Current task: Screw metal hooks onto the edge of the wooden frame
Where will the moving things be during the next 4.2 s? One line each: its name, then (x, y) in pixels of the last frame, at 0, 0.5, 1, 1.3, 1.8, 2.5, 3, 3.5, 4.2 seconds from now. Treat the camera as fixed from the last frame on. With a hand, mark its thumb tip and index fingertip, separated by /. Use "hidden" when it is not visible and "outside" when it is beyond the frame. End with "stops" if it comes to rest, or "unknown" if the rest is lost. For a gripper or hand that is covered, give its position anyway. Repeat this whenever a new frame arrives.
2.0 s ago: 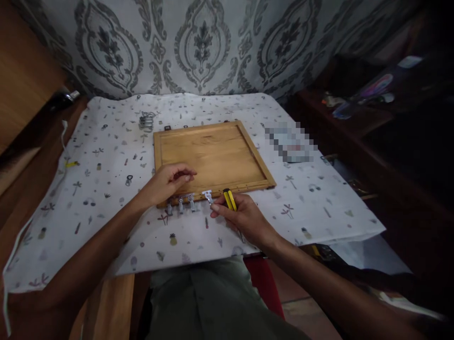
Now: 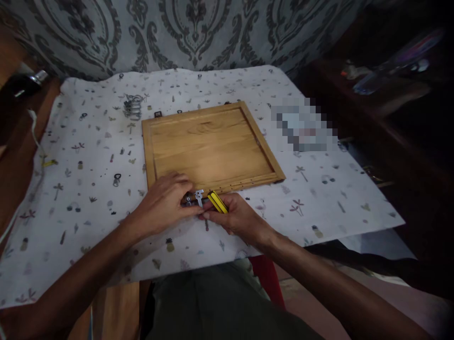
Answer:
yellow and black screwdriver: (218, 203) (222, 205) (223, 206) (222, 208) (222, 211) (223, 210) (231, 201) (263, 176) (241, 183)
left hand: (202, 206)/(189, 202) (201, 208)/(191, 202) (201, 209)/(192, 200) (201, 207)/(195, 196) stops
right hand: (199, 216)/(202, 211) (207, 211)/(202, 210) (209, 209)/(207, 215) (211, 210)/(215, 220) (211, 213)/(217, 222) (210, 211)/(218, 220) (215, 201)/(211, 206) (248, 176)/(237, 177) (229, 182)/(223, 185)

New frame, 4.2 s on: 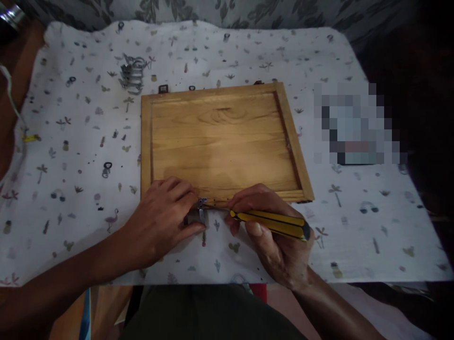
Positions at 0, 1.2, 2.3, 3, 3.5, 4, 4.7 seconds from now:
yellow and black screwdriver: (261, 222) (257, 230) (252, 230) (251, 231) stops
left hand: (203, 220)/(195, 208) (196, 221)/(184, 196) (195, 228)/(184, 207) (197, 226)/(183, 210) (180, 231)/(165, 201) (193, 233)/(182, 205) (191, 223)/(180, 207)
right hand: (242, 219)/(232, 214) (231, 226)/(230, 224) (230, 224)/(231, 226) (230, 223)/(230, 225) (228, 223)/(231, 227) (229, 223)/(229, 226) (229, 226)/(229, 225)

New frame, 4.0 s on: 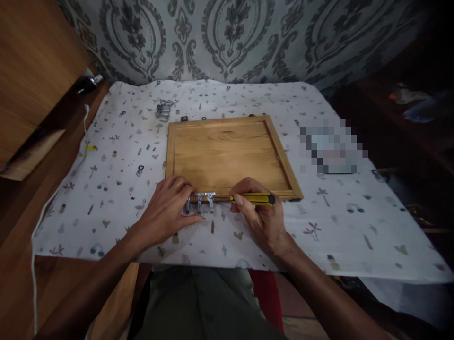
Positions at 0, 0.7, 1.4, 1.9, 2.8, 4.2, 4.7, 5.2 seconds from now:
yellow and black screwdriver: (245, 198) (246, 199) (245, 198) (246, 195) (246, 197) (254, 196) stops
left hand: (205, 218)/(197, 197) (203, 212)/(195, 198) (206, 215)/(196, 196) (151, 159)/(154, 157) (144, 147)/(146, 151) (214, 189)/(206, 193) (216, 190)/(209, 193) (215, 189)/(210, 194)

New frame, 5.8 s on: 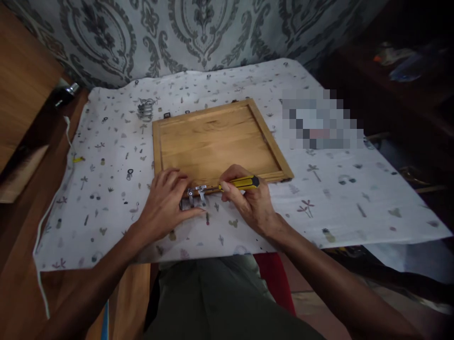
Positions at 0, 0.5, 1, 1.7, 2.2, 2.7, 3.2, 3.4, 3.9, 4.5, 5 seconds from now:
yellow and black screwdriver: (236, 184) (234, 185) (227, 178) (222, 175) (210, 171) (205, 163) (206, 160) (206, 163) (210, 165) (210, 167) (195, 169)
left hand: (207, 210)/(194, 183) (206, 205)/(198, 189) stops
right hand: (218, 181)/(223, 190) (217, 180)/(222, 191) (212, 175)/(215, 184) (205, 172)/(213, 182) (185, 175)/(200, 181) (190, 174)/(202, 172) (191, 173)/(199, 163) (192, 173)/(200, 168) (192, 175)/(204, 172) (188, 181)/(204, 169) (181, 181)/(189, 173)

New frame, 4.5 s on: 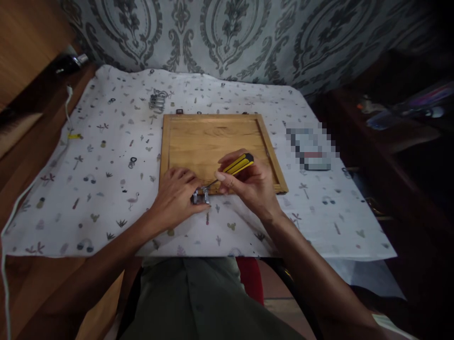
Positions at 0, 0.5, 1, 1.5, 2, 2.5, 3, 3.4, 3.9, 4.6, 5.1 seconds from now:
yellow and black screwdriver: (233, 168) (217, 167) (222, 160) (224, 164) (226, 166) (226, 169) (238, 169) (237, 169) (226, 167) (225, 164) (219, 165)
right hand: (212, 178)/(223, 169) (205, 176)/(207, 170) (211, 170)/(212, 164) (209, 175)/(218, 169) (206, 177)/(223, 171) (208, 178)/(220, 175) (225, 167)/(232, 170) (223, 169)/(231, 172) (206, 172)/(221, 177) (208, 168)/(218, 172) (203, 170)/(219, 176)

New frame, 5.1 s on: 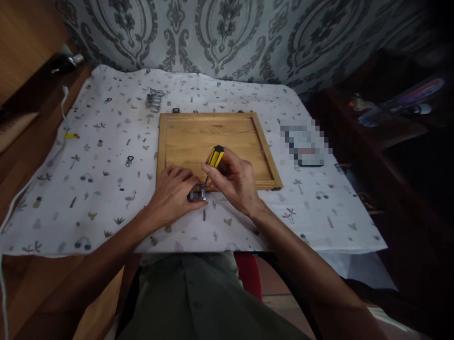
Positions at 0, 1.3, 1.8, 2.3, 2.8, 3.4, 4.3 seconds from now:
yellow and black screwdriver: (214, 161) (223, 162) (218, 164) (230, 163) (228, 164) (230, 165) (221, 167)
left hand: (204, 200)/(199, 186) (205, 200)/(198, 189) (206, 199)/(199, 188) (204, 200)/(197, 190) (206, 203)/(197, 186) (196, 204)/(189, 188) (198, 203)/(187, 190)
right hand: (198, 165)/(214, 172) (204, 166)/(220, 167) (201, 170)/(215, 170) (218, 163)/(223, 168) (214, 166)/(220, 169) (216, 166)/(220, 170) (209, 166)/(213, 167)

